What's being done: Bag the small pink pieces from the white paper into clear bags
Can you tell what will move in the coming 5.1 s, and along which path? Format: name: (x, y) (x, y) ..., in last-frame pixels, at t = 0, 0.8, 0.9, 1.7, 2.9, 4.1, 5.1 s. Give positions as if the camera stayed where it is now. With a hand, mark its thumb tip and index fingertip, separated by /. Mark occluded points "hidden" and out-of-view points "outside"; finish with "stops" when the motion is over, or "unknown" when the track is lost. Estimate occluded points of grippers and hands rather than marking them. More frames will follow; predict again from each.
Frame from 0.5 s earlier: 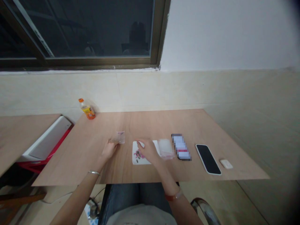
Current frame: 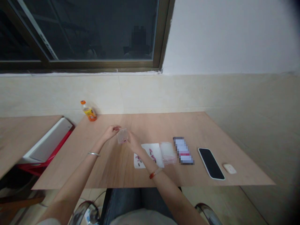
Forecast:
left hand: (119, 131)/(122, 128) (120, 142)/(123, 137) (119, 141)/(123, 137) (146, 158)/(148, 152) (144, 159)/(139, 148) (144, 161)/(140, 151) (144, 161)/(141, 151)
right hand: (127, 140)/(125, 131) (124, 145)/(124, 139) (124, 146)/(124, 139) (174, 156)/(169, 152) (154, 163)/(153, 162) (153, 152)/(151, 150) (149, 150)/(149, 149)

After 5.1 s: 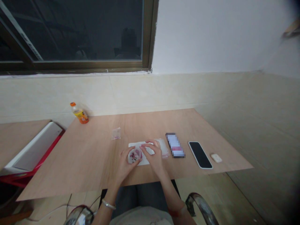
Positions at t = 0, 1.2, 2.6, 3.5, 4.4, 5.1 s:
right hand: (142, 147)/(142, 146) (148, 159)/(147, 159) (148, 157)/(148, 155) (146, 151)/(145, 151) (151, 156)/(151, 155) (145, 149)/(144, 150)

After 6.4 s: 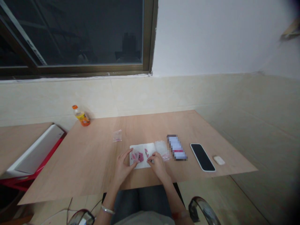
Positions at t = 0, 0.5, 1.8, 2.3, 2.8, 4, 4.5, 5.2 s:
small clear zip bag: (135, 156) (135, 157) (138, 157) (138, 156) (136, 155) (139, 152) (140, 154) (138, 157)
left hand: (137, 161)/(132, 150) (137, 161)/(133, 150) (139, 162)/(136, 151) (139, 161)/(136, 151) (135, 158)/(131, 148) (137, 151)/(137, 151) (137, 152)/(137, 153) (137, 154)/(138, 154)
right hand: (149, 161)/(148, 162) (150, 161)/(148, 162) (152, 161)/(152, 159) (147, 152)/(147, 150) (137, 159)/(139, 149) (145, 149)/(145, 151) (144, 152)/(143, 153) (140, 153)/(138, 154)

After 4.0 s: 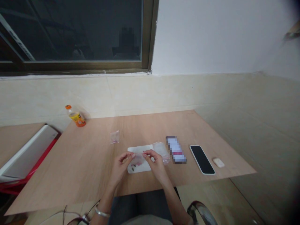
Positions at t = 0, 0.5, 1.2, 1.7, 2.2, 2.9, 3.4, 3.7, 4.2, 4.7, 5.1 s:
small clear zip bag: (137, 159) (138, 162) (136, 164) (134, 166) (123, 158) (114, 141) (115, 140) (115, 138) (114, 141) stops
small clear zip bag: hidden hidden hidden hidden hidden hidden hidden hidden (161, 156) (161, 150) (151, 156)
left hand: (134, 156)/(135, 156) (135, 158)/(135, 158) (135, 160)/(136, 159) (131, 160)/(133, 160) (121, 160)/(122, 155) (111, 141)/(111, 139) (110, 140)/(109, 137) (116, 141)/(115, 137) (160, 159)/(162, 155) (158, 156)/(158, 154) (153, 163)/(155, 164)
right hand: (144, 154)/(143, 156) (142, 157)/(141, 158) (138, 159)/(136, 160) (136, 159)/(133, 159) (126, 151)/(125, 150) (117, 151)/(116, 144) (117, 151)/(116, 144) (135, 148)/(130, 142) (168, 161)/(163, 153) (162, 157)/(162, 155) (157, 162)/(160, 161)

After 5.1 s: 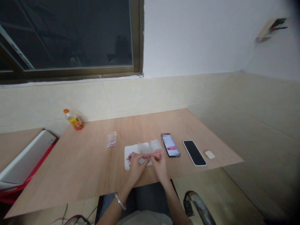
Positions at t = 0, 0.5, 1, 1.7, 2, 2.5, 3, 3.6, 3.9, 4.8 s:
small clear zip bag: (146, 151) (140, 155) (138, 159) (128, 159) (130, 160) (130, 158) stops
left hand: (148, 157)/(149, 158) (141, 160)/(144, 159) (138, 170)/(140, 154) (133, 163)/(129, 153) (134, 164)/(130, 154) (133, 162)/(129, 152) stops
right hand: (151, 155)/(154, 155) (144, 158)/(141, 156) (140, 163)/(137, 157) (146, 159)/(145, 159) (144, 154)/(143, 154) (142, 151)/(140, 150) (144, 156)/(142, 157) (136, 152)/(135, 152) (137, 152)/(134, 151) (143, 155)/(143, 156)

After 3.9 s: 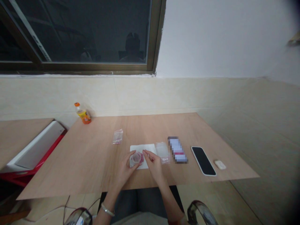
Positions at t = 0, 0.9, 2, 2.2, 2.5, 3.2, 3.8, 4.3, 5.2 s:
right hand: (144, 153)/(141, 151) (149, 156)/(148, 156) (148, 152)/(148, 151) (150, 155)/(149, 151) (149, 155)/(147, 152) (148, 150)/(148, 152) (146, 150)/(146, 146) (148, 152)/(147, 150) (148, 150)/(147, 151)

